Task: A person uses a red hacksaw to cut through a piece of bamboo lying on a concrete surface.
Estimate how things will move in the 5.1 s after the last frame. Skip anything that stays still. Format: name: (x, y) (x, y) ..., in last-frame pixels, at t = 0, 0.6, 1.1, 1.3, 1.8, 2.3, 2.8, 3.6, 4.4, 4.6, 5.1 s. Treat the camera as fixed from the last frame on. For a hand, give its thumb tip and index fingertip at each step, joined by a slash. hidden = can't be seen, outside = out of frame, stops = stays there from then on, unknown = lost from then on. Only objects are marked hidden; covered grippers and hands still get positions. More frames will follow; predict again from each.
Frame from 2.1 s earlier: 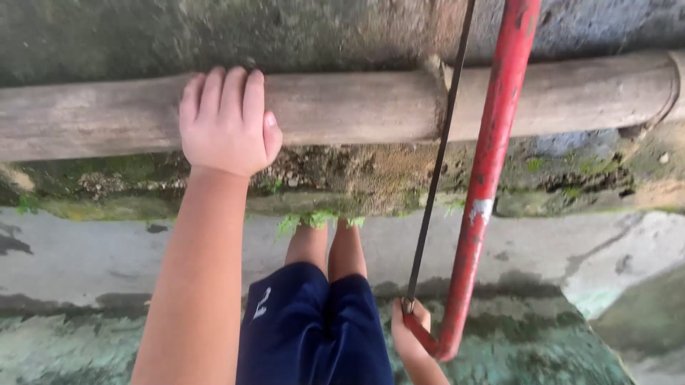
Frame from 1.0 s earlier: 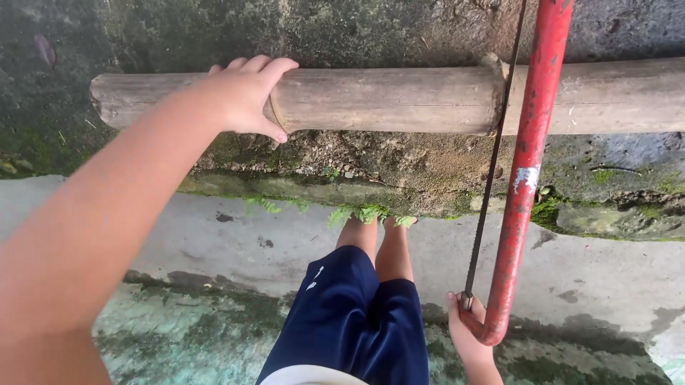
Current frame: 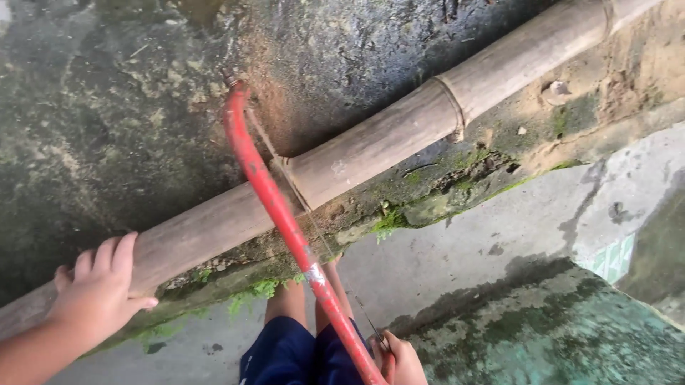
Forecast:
red hacksaw: (307, 262) (316, 267) (320, 245) (359, 221) (421, 136) (212, 100) (120, 141) (121, 124) (118, 124) (123, 115) (110, 127)
bamboo pole: (332, 169) (338, 172) (339, 176) (346, 172) (338, 185) (337, 193) (329, 209) (316, 212) (328, 205) stops
left hand: (157, 302)/(130, 234) (177, 312)/(143, 253) (177, 318)/(150, 260) (174, 323)/(150, 263) (181, 324)/(153, 275) (181, 320)/(157, 279) (165, 314)/(156, 298) (192, 314)/(146, 290) (295, 241)/(275, 201) (297, 240)/(275, 203) (308, 244)/(281, 212)
right hand: (372, 341)/(380, 347) (383, 341)/(400, 353) (392, 348)/(400, 356) (393, 357)/(403, 364) (422, 311)/(428, 307) (389, 164)/(401, 161) (351, 159)/(353, 158) (337, 146)/(352, 156) (340, 146)/(352, 154) (341, 144)/(353, 153) (351, 160)/(356, 161)

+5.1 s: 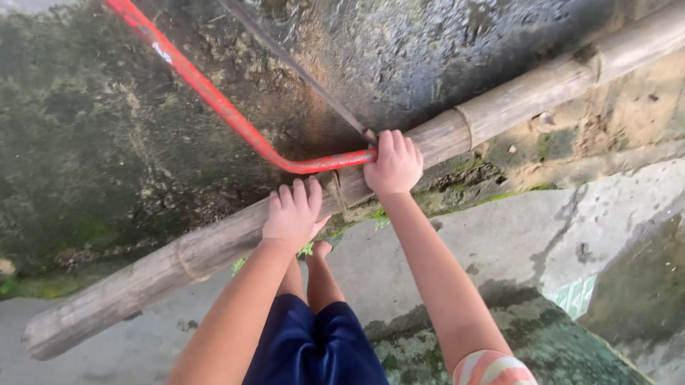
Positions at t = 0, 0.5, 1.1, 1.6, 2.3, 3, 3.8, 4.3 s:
red hacksaw: (198, 83) (208, 86) (248, 125) (340, 160) (368, 175) (364, 158) (410, 98) (343, 121)
bamboo pole: (353, 184) (355, 186) (361, 190) (372, 176) (352, 185) (341, 165) (343, 166) (347, 167)
left hand: (325, 217)/(314, 181) (329, 217)/(317, 181) (331, 214)/(315, 185) (328, 214)/(311, 182) (331, 210)/(307, 182) (281, 170)/(275, 170) (291, 186)/(279, 173) (298, 189)/(280, 173)
right hand: (379, 149)/(383, 150) (380, 151)/(385, 151) (378, 169)/(388, 171) (365, 252)/(374, 266) (372, 267)/(382, 284) (360, 259)/(367, 271) (436, 133)/(440, 139) (407, 97)/(425, 108)

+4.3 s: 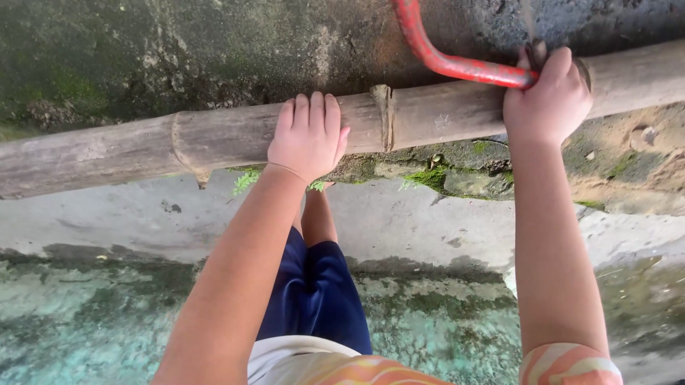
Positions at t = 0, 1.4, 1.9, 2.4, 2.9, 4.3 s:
red hacksaw: (426, 51) (477, 40) (449, 43) (429, 35) (460, 50) (422, 110)
bamboo pole: (412, 118) (415, 119) (422, 119) (424, 120) (428, 125) (410, 127)
left hand: (345, 127)/(329, 99) (345, 131)/(335, 101) (341, 150)/(355, 76) (339, 149)/(359, 83) (338, 143)/(362, 98) (346, 150)/(356, 104)
right hand: (526, 49)/(544, 74) (528, 110)/(536, 125) (535, 107)/(552, 105) (534, 110)/(548, 110) (516, 121)/(527, 135) (387, 210)/(389, 230)

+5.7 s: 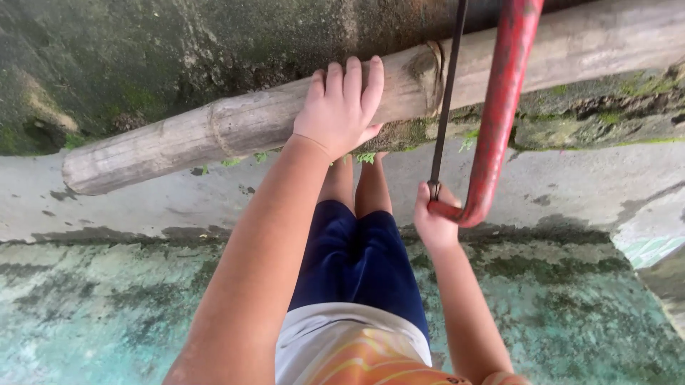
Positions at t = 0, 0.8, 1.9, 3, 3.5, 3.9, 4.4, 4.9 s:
red hacksaw: (505, 86) (487, 82) (505, 96) (497, 83) (517, 64) (529, 82) (521, 89) (529, 101)
right hand: (424, 180)/(428, 199) (430, 155)/(435, 171) (429, 167)/(434, 187) (430, 155)/(435, 172) (429, 134)/(435, 155) (424, 168)/(424, 186) (426, 179)/(425, 199) (420, 192)/(420, 212)

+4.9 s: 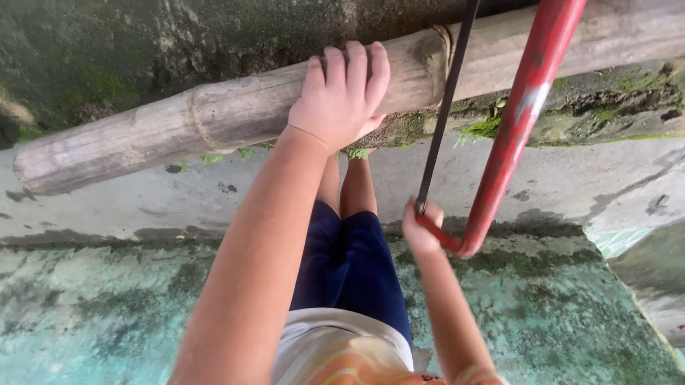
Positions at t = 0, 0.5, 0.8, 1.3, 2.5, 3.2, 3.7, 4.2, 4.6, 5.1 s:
red hacksaw: (529, 102) (532, 91) (519, 61) (531, 65) (442, 95) (550, 52) (471, 10) outside outside outside
bamboo pole: (474, 58) (476, 68) (475, 64) (473, 66) (468, 70) (470, 72) (476, 62) (473, 56) (472, 54) (479, 64)
left hand: (385, 115)/(377, 50) (388, 117)/(379, 64) (388, 117)/(378, 64) (386, 110)/(378, 64) (390, 115)/(380, 67) (389, 116)/(379, 68) (391, 114)/(378, 63) (377, 84)/(373, 58) (372, 78)/(371, 58) (381, 129)/(401, 55)
right hand: (416, 192)/(415, 212) (424, 184)/(425, 205) (441, 157)/(448, 179) (431, 161)/(432, 181) (428, 212)/(438, 218) (610, 67)/(606, 85) (583, 1)/outside outside outside outside

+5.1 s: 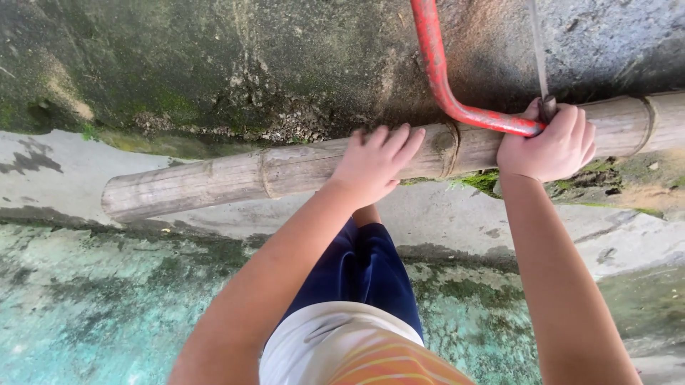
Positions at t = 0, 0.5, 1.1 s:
red hacksaw: (436, 64) (426, 68) (423, 70)
left hand: (397, 178)/(421, 133) (379, 190)/(388, 137) (381, 182)/(388, 147)

